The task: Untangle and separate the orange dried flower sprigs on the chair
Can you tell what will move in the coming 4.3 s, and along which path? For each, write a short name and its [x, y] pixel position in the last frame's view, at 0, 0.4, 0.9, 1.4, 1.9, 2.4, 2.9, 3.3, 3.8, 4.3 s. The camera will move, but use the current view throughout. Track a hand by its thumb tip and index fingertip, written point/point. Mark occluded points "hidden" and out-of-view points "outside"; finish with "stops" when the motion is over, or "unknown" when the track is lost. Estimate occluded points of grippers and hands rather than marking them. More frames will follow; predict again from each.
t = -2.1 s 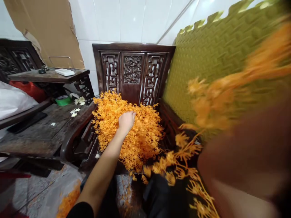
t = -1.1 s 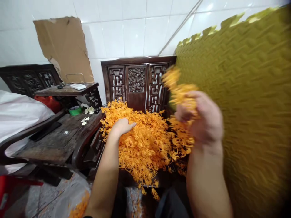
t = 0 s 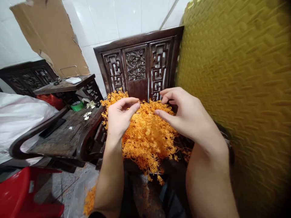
orange flower sprig: [152, 121] [144, 113] [182, 106] [145, 122] [152, 110] [146, 107] [154, 109] [150, 109] [160, 107] [148, 104]
left hand: [142, 104]/[139, 101] [143, 106]/[139, 99] [119, 103]/[115, 106] [151, 107]/[142, 114] [134, 97]/[135, 98] [142, 102]/[139, 112] [137, 102]/[138, 102] [151, 107]/[149, 113] [135, 104]/[135, 109] [146, 103]/[143, 101]
right hand: [155, 110]/[157, 104] [139, 111]/[141, 116] [173, 97]/[175, 101] [146, 118]/[152, 125] [150, 93]/[143, 101] [142, 101]/[143, 105] [151, 93]/[148, 94] [144, 96]/[140, 95] [157, 93]/[154, 92] [145, 102]/[144, 98]

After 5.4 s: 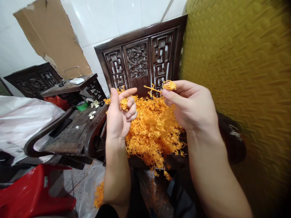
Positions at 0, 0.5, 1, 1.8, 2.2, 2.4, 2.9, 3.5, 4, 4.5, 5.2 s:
orange flower sprig: [166, 97] [150, 117] [172, 119] [153, 99] [151, 100] [147, 97] [146, 103] [148, 105] [154, 113] [155, 103] [148, 104]
left hand: [117, 82]/[139, 92] [153, 107]/[147, 109] [101, 91]/[105, 103] [159, 106]/[150, 103] [148, 99]/[146, 103] [155, 104]/[153, 104] [142, 96]/[139, 102] [141, 91]/[138, 100] [114, 87]/[116, 99] [154, 109]/[152, 105] [146, 98]/[146, 103]
right hand: [158, 92]/[163, 88] [143, 110]/[144, 113] [159, 105]/[161, 106] [170, 81]/[144, 81] [161, 83]/[147, 82] [174, 76]/[143, 80] [141, 107]/[143, 98] [138, 103]/[147, 101] [145, 105]/[156, 104] [153, 95]/[156, 93] [145, 102]/[144, 103]

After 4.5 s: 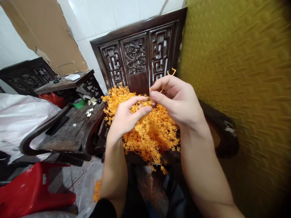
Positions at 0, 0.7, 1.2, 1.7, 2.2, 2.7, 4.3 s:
orange flower sprig: [152, 100] [145, 100] [158, 96] [151, 89] [150, 88] [170, 85] hidden
left hand: [152, 106]/[149, 102] [143, 94]/[143, 100] [123, 93]/[125, 88] [151, 106]/[150, 106] [151, 105]/[148, 104] [138, 99]/[141, 98] [141, 120]/[140, 112]
right hand: [150, 91]/[153, 89] [142, 98]/[141, 100] [165, 81]/[166, 81] [157, 89]/[157, 67] [142, 96]/[144, 93] [162, 82]/[157, 85] unknown

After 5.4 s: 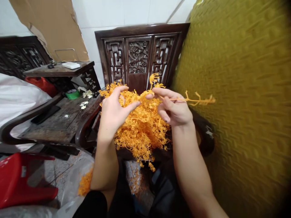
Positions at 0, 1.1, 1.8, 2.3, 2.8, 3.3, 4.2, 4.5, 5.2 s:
orange flower sprig: [159, 94] [196, 82] [139, 82] [150, 91] [191, 79] [151, 104] [149, 88] [149, 87] [183, 81]
left hand: [138, 101]/[129, 89] [138, 112]/[137, 116] [125, 89]/[116, 101] [144, 96]/[139, 103] [141, 104]/[138, 114] [171, 119]/[166, 96] [146, 102]/[141, 100] [149, 98]/[146, 96] [146, 103]/[142, 107]
right hand: [162, 97]/[149, 90] [186, 86]/[208, 57] [164, 94]/[163, 93] [147, 103]/[146, 99] [180, 82]/[179, 90] [151, 106]/[152, 110] [154, 101]/[151, 101] [151, 97]/[151, 94] [174, 85]/[174, 92]

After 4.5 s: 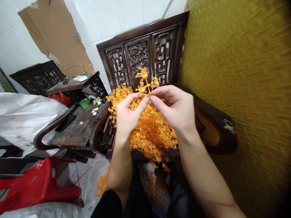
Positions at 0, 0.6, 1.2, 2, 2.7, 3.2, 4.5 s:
orange flower sprig: [146, 88] [182, 76] [161, 85] [160, 86] [150, 93] [161, 89] [181, 87]
left hand: [149, 98]/[146, 96] [146, 104]/[143, 108] [163, 104]/[161, 109] [131, 94]/[131, 89] [152, 102]/[145, 108] [143, 103]/[145, 103] [126, 92]/[119, 99]
right hand: [150, 97]/[150, 94] [172, 82]/[175, 89] [160, 88]/[163, 93] [158, 91]/[158, 97] [149, 95]/[151, 101] [162, 86]/[164, 92] [180, 77]/[171, 89]

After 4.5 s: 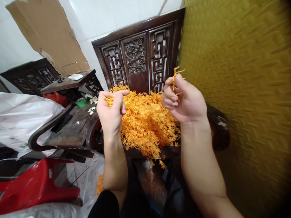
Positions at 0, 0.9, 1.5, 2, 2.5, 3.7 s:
orange flower sprig: [175, 85] [171, 84] [150, 90] [150, 91] [164, 81] hidden
left hand: [121, 91]/[114, 98] [161, 103]/[151, 94] [152, 101]/[148, 97] [148, 94]/[143, 102] [147, 100]/[138, 106] [142, 98]/[143, 97]
right hand: [174, 74]/[166, 86] [191, 75]/[162, 73] [150, 94]/[151, 88] [152, 99]/[154, 91] [173, 84]/[170, 84] [151, 104]/[149, 102]

